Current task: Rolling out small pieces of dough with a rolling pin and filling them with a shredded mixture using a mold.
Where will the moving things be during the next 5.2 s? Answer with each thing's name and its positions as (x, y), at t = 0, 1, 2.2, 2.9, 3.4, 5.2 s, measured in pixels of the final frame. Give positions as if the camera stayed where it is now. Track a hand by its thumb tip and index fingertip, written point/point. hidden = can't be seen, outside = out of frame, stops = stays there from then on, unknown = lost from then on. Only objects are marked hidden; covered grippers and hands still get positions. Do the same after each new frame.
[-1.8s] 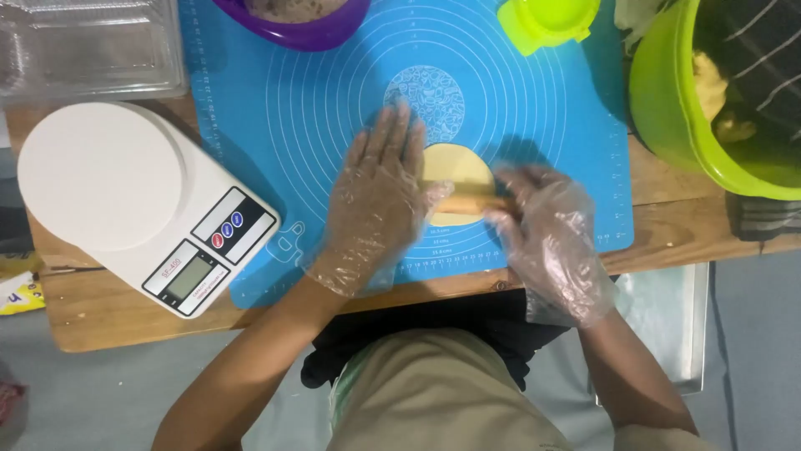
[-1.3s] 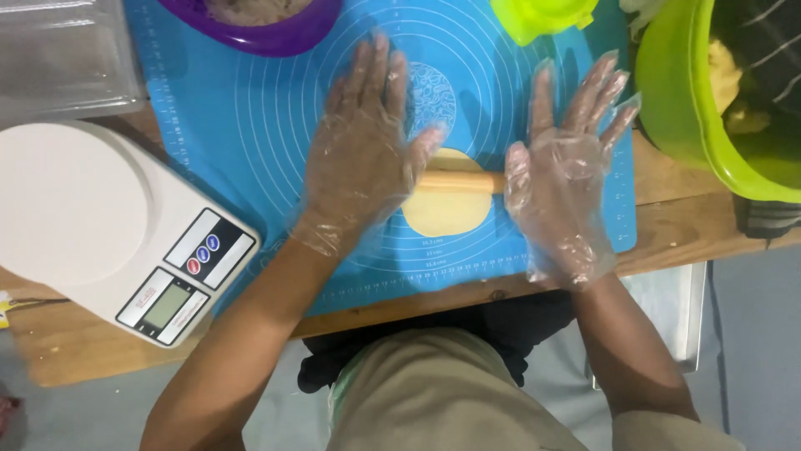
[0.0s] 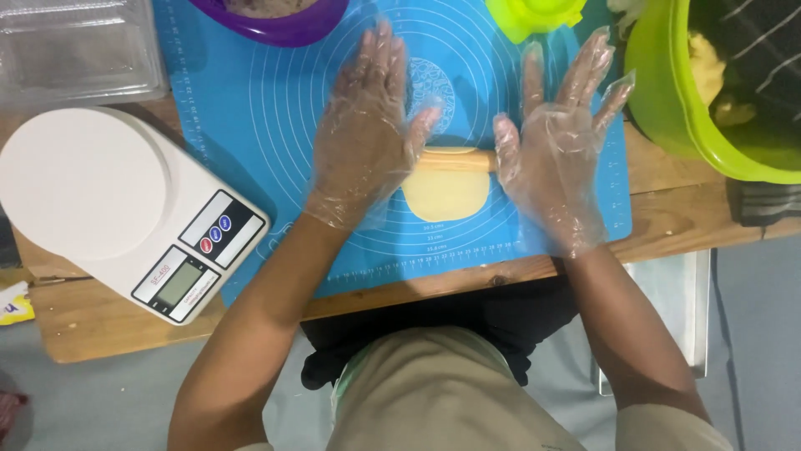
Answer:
wooden rolling pin: (456, 160) (465, 107) (558, 96) (558, 96) (558, 86) (452, 136)
flat round piece of dough: (446, 184) (446, 184) (447, 175) (455, 198) (439, 175) (439, 171)
left hand: (441, 109)/(401, 37) (467, 9)/outside (437, 126)/(448, 134) (420, 170)/(429, 161) (447, 263)/(461, 200) (440, 68)/outside
right hand: (499, 116)/(539, 43) (502, 89)/(541, 99) (512, 168)/(555, 120) (492, 184)/(477, 163) (554, 124)/(566, 82) (516, 76)/(549, 10)

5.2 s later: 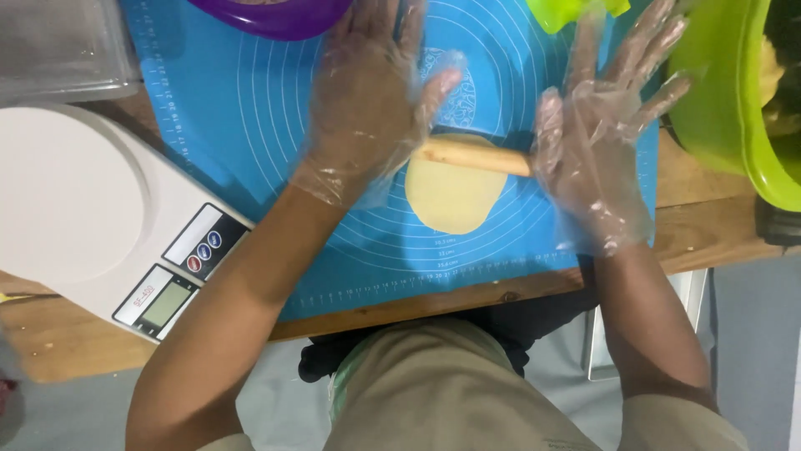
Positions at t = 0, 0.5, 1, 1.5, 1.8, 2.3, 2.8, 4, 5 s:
wooden rolling pin: (476, 155) (480, 132) (483, 139) (480, 140) (477, 147) (488, 125) (557, 117) (608, 137) (504, 201)
flat round piece of dough: (456, 184) (456, 184) (456, 184) (456, 184) (456, 184) (456, 184) (461, 183) (486, 271) (465, 194)
left hand: (464, 68)/outside (468, 21)/outside (473, 89)/outside (470, 88)/(431, 0) (466, 107)/(428, 20) (483, 95)/(433, 91) (489, 128)/(480, 132) (473, 246)/(483, 226) (467, 203)/(455, 144)
right hand: (553, 84)/(601, 7) (572, 67)/(593, 2) (531, 75)/outside (527, 97)/(566, 8) (528, 118)/(563, 25) (503, 144)/(518, 101) (580, 166)/(595, 137) (539, 275)/(534, 259) (522, 208)/(527, 176)

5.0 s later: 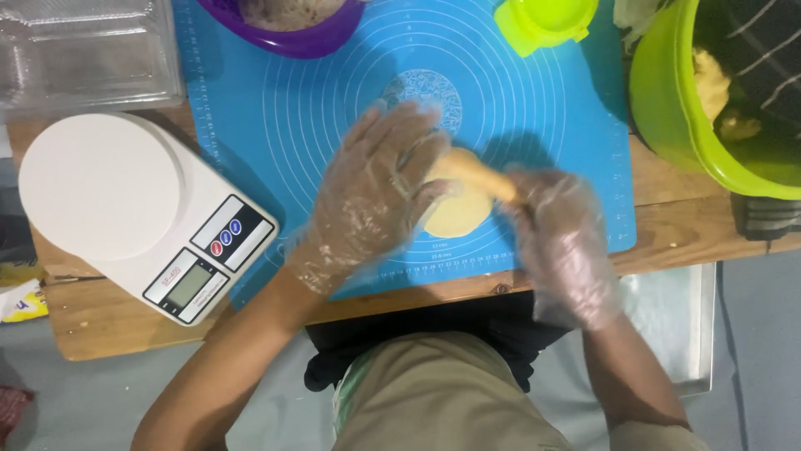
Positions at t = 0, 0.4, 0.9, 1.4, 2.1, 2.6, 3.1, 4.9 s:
wooden rolling pin: (479, 177) (475, 193) (488, 163) (495, 152) (498, 144) (501, 147) (475, 200) (465, 139)
left hand: (449, 180)/(434, 126) (481, 159)/(471, 88) (508, 109)/(501, 39) (519, 77)/(504, 11) (525, 32)/outside (481, 72)/(470, 70) (457, 185)/(423, 115) (446, 58)/(403, 33)
right hand: (504, 196)/(508, 170) (499, 203)/(539, 141) (526, 160)/(583, 100) (543, 128)/(583, 75) (545, 115)/(604, 57) (512, 166)/(530, 141) (506, 191)/(534, 118) (509, 126)/(536, 89)

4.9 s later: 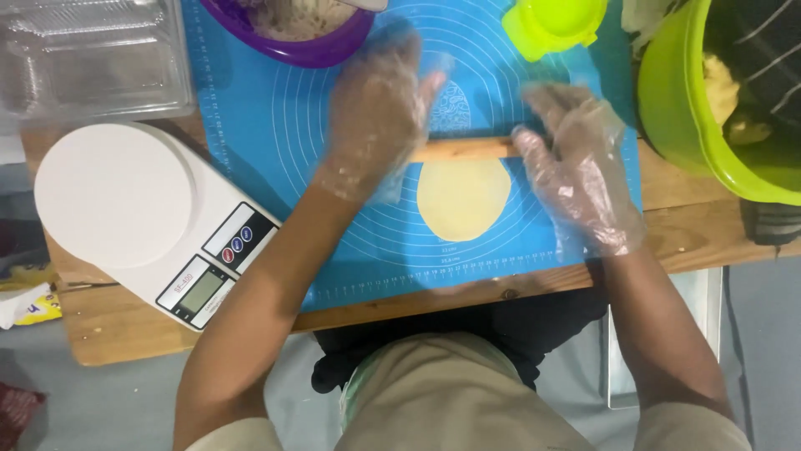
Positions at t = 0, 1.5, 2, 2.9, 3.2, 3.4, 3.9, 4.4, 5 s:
wooden rolling pin: (473, 148) (473, 167) (476, 187) (483, 258) (486, 273) (489, 280) (592, 183) (593, 125) (610, 143)
flat round piece of dough: (463, 194) (463, 194) (463, 194) (463, 194) (463, 194) (463, 194) (464, 197) (463, 196) (483, 220)
left hand: (453, 66)/(410, 42) (447, 101)/(420, 70) (445, 132)/(411, 64) (440, 239)/(410, 186) (440, 271)/(419, 214) (449, 290)/(424, 237) (434, 156)/(444, 139) (441, 133)/(450, 142) (468, 203)/(471, 197)
right hand: (517, 135)/(544, 97) (509, 100)/(523, 55) (527, 123)/(547, 70) (532, 227)/(552, 174) (524, 244)/(550, 192) (518, 263)/(527, 217) (631, 212)/(632, 187) (620, 176)/(645, 142) (516, 200)/(519, 182)

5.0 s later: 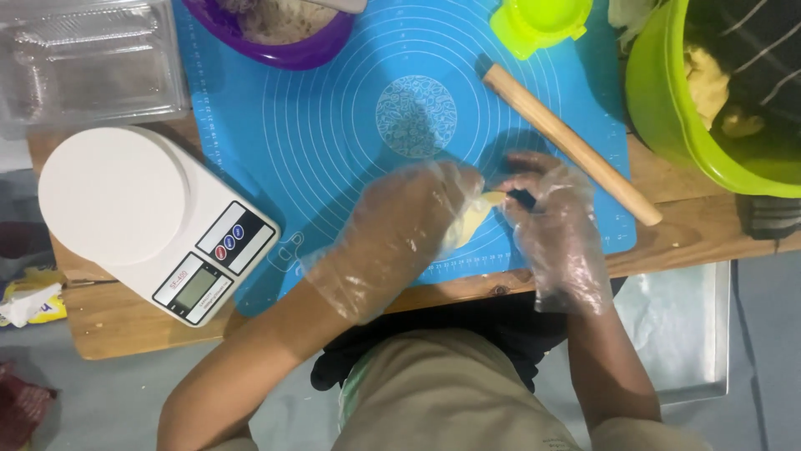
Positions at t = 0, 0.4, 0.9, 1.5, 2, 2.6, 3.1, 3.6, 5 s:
wooden rolling pin: (573, 145) (573, 145) (572, 143) (523, 144) (457, 190) (473, 153) (478, 135) (485, 130) (476, 146)
flat round piece of dough: (468, 219) (515, 237) (444, 174) stops
left hand: (449, 202)/(452, 197) (457, 240)/(461, 262) (381, 203)/(371, 215) (401, 146)/(381, 121) (436, 152)/(417, 85) (462, 77)/(449, 12) (470, 38)/outside (473, 26)/outside (462, 88)/(435, 38)
right hand: (498, 198)/(500, 180) (542, 230)/(551, 208) (485, 137)/(489, 96) (539, 171)/(549, 154) (486, 192)/(511, 126) (530, 125)/(571, 59) (539, 83)/(570, 31) (545, 65)/(582, 18) (514, 151)/(536, 103)

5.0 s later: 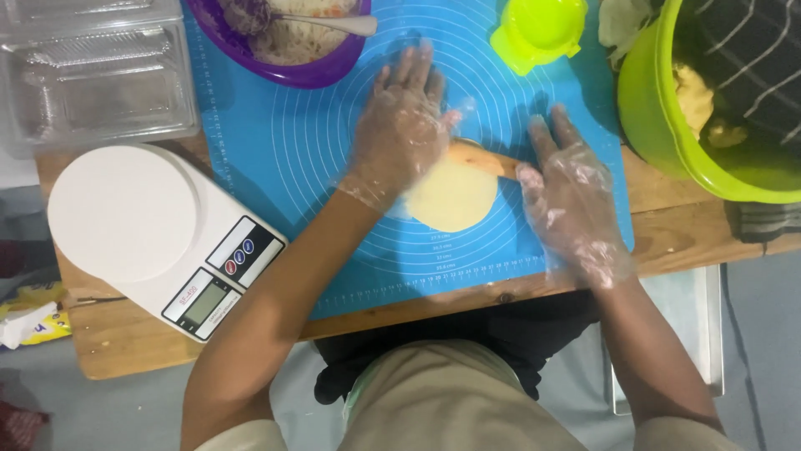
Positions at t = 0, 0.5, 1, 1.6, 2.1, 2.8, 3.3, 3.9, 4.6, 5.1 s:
wooden rolling pin: (483, 160) (477, 184) (468, 228) (454, 253) (445, 284) (570, 156) (577, 169) stops
flat round piece of dough: (451, 185) (451, 185) (451, 185) (451, 185) (451, 185) (451, 188) (450, 184) (445, 191) (460, 205) (459, 157)
left hand: (467, 107)/(439, 59) (443, 148)/(421, 97) (452, 117)/(419, 64) (433, 158)/(398, 100) (408, 212)/(382, 154) (414, 174)/(404, 163) (408, 177)/(398, 166) (408, 172)/(402, 172) (428, 197)/(435, 210) (432, 179)/(419, 181)
right hand: (520, 165)/(537, 120) (502, 197)/(518, 145) (517, 170)/(529, 132) (511, 210)/(521, 157) (461, 281)/(478, 231) (586, 183)/(613, 181) (499, 161)/(497, 141) (446, 134)/(442, 160) (481, 185)/(474, 177) (497, 179)/(473, 165)

